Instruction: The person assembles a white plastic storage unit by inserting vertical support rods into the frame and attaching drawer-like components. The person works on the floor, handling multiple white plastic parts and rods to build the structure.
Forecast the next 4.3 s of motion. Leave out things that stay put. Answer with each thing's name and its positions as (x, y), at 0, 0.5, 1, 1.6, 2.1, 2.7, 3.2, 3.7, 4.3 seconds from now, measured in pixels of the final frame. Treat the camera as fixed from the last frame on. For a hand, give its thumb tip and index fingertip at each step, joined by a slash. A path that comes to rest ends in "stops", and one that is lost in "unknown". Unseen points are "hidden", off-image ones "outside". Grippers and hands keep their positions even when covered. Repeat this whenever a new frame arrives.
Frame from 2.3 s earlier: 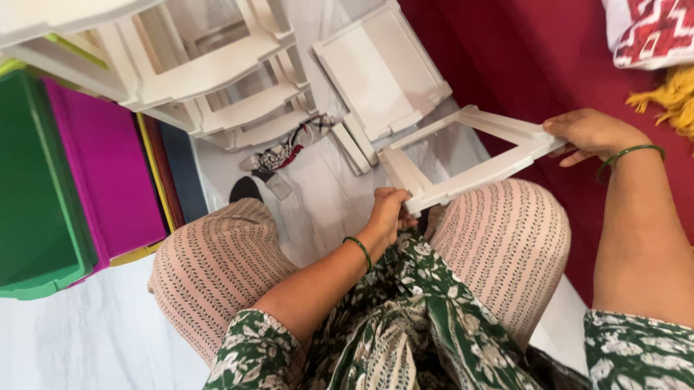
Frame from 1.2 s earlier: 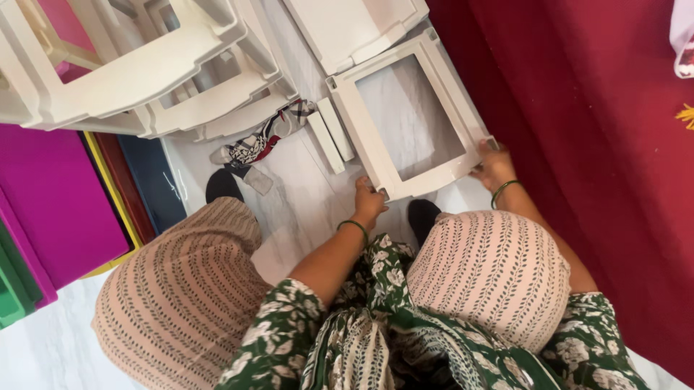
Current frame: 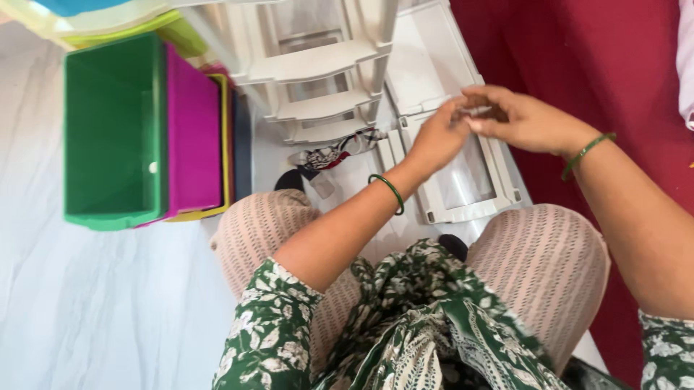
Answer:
white tiered plastic rack: (312, 60) (312, 60) (342, 10) (330, 23) outside outside stops
cream tower with multicoloured drawers: (119, 19) (119, 19) (119, 19) (119, 19) (119, 19) (119, 19) outside outside outside
left hand: (470, 119)/(470, 97) (311, 60)/(284, 41) (276, 56)/(244, 29) (260, 55)/(231, 34) outside outside (27, 4)/outside outside outside
right hand: (473, 125)/(464, 92) (378, 57)/(399, 18) (407, 13)/outside (397, 25)/outside outside (277, 75)/(278, 30) outside outside (39, 27)/outside

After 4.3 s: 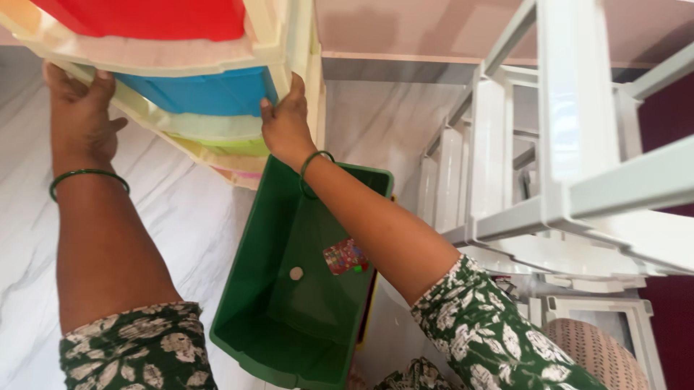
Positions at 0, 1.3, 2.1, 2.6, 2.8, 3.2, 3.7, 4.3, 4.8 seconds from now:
white tiered plastic rack: (553, 190) (553, 190) (561, 219) (589, 231) (589, 230) (600, 233) (615, 242) (620, 272) (506, 261)
cream tower with multicoloured drawers: (184, 87) (216, 151) stops
white plastic support rod: (634, 182) (634, 182) (634, 182) (650, 184) (662, 193) (651, 185) (664, 205) (611, 245) (627, 305)
left hand: (109, 71)/(60, 45) (364, 331)/(346, 294) (542, 223)/(527, 174) (559, 223)/(559, 185) (554, 219)/(553, 181) (554, 213)/(565, 182) (560, 209)/(572, 179) (540, 214)/(556, 180) (476, 200)/(473, 189)
right hand: (265, 101)/(292, 72) (505, 351)/(537, 332) (611, 285)/(622, 254) (615, 235)/(597, 184) (628, 240)/(602, 184) (606, 222)/(594, 161) (612, 216)/(617, 154) (590, 209)/(549, 203) unknown

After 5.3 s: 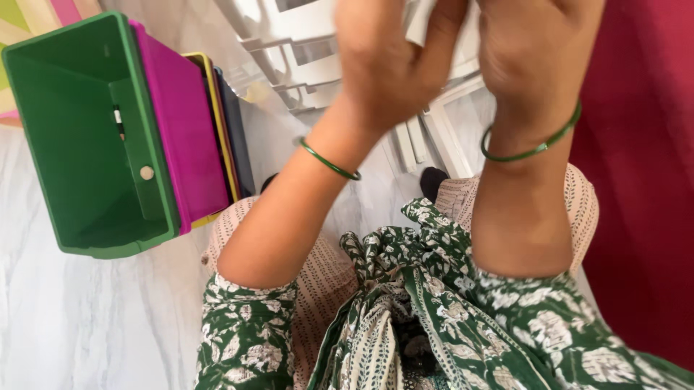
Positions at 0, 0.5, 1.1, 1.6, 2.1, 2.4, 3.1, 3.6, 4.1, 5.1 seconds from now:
white open plastic frame: (461, 125) (461, 125) (461, 125) (461, 125) (461, 125) (461, 125) (514, 116) (534, 96) (495, 22) outside
white plastic support rod: (394, 18) (457, 53) (411, 126) (414, 127) (416, 120) (422, 127) stops
left hand: (430, 11)/(423, 2) (455, 84)/(443, 65) (416, 155)/(402, 136) (417, 158)/(406, 145) (417, 149)/(412, 136) (428, 135)/(426, 119) (449, 186)/(447, 172) (471, 164)/(451, 150) (454, 93)/(439, 81) (437, 85)/(423, 70)

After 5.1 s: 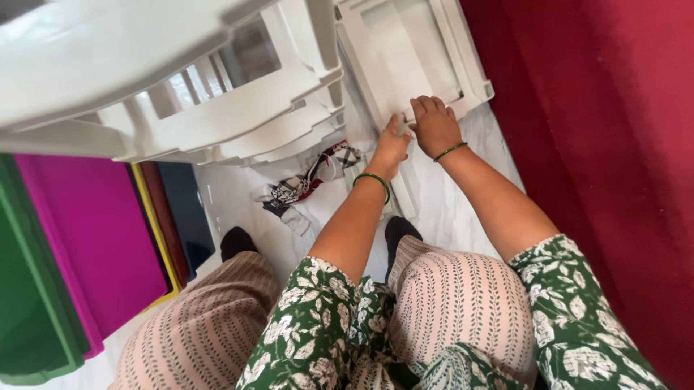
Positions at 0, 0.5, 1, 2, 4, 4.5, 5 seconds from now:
white open plastic frame: (414, 52) (409, 87) stops
white tiered plastic rack: (206, 81) (206, 81) (134, 5) (115, 38) (187, 128) stops
white plastic support rod: hidden hidden outside outside hidden (430, 67) (376, 152)
left hand: (409, 133)/(394, 114) (403, 94)/(384, 38) outside outside unknown
right hand: (412, 126)/(414, 100) (391, 63)/(386, 2) outside outside unknown

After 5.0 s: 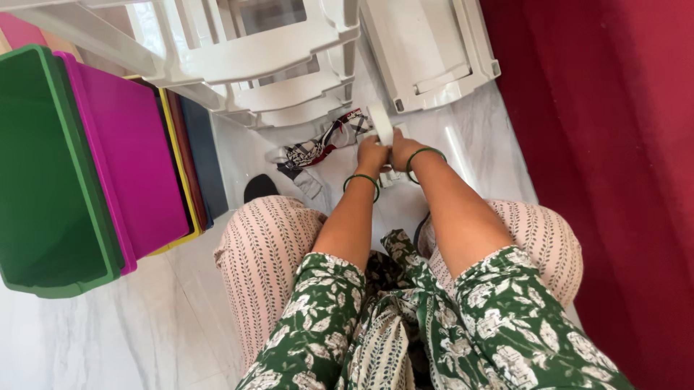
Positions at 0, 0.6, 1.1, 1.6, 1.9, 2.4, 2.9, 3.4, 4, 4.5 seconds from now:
white tiered plastic rack: (260, 56) (260, 56) (260, 56) (260, 56) (260, 56) (260, 56) outside outside outside outside
white plastic support rod: (382, 128) (378, 143) (377, 144) (373, 144) (373, 151) (374, 166) stops
left hand: (391, 146)/(387, 140) (386, 168)/(378, 155) (387, 174)/(386, 168) (391, 167)/(383, 168) (387, 132)/(385, 127) (348, 7)/outside (165, 8)/outside outside outside outside
right hand: (393, 158)/(401, 126) (389, 179)/(391, 162) (392, 178)/(386, 160) (397, 169)/(391, 148) (388, 139)/(381, 120) outside outside outside (256, 49)/(272, 10) (310, 32)/outside

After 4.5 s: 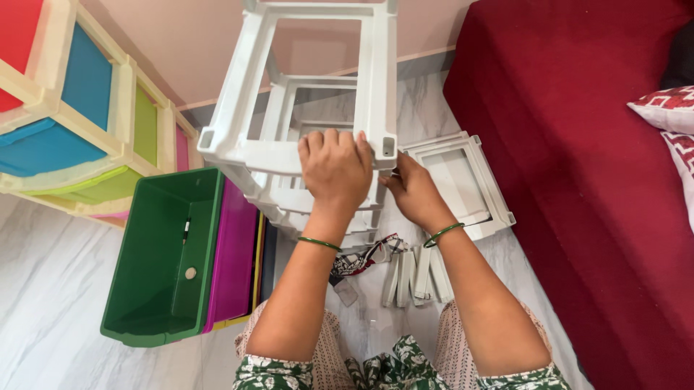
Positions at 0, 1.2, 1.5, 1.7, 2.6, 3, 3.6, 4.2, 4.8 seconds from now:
white tiered plastic rack: (312, 141) (307, 149) (311, 143) (313, 146) (313, 152) (313, 148) (312, 147) (314, 148) (285, 177)
white plastic support rod: (391, 5) (391, 5) outside outside outside outside outside outside (464, 119)
left hand: (362, 135)/(350, 148) (376, 12)/outside (382, 7)/(381, 6) (386, 8)/(383, 15) (384, 19)/(380, 20) (383, 17)/(379, 16) (384, 17)/(379, 6) (382, 4)/outside unknown
right hand: (382, 178)/(383, 160) outside outside outside outside outside outside outside unknown

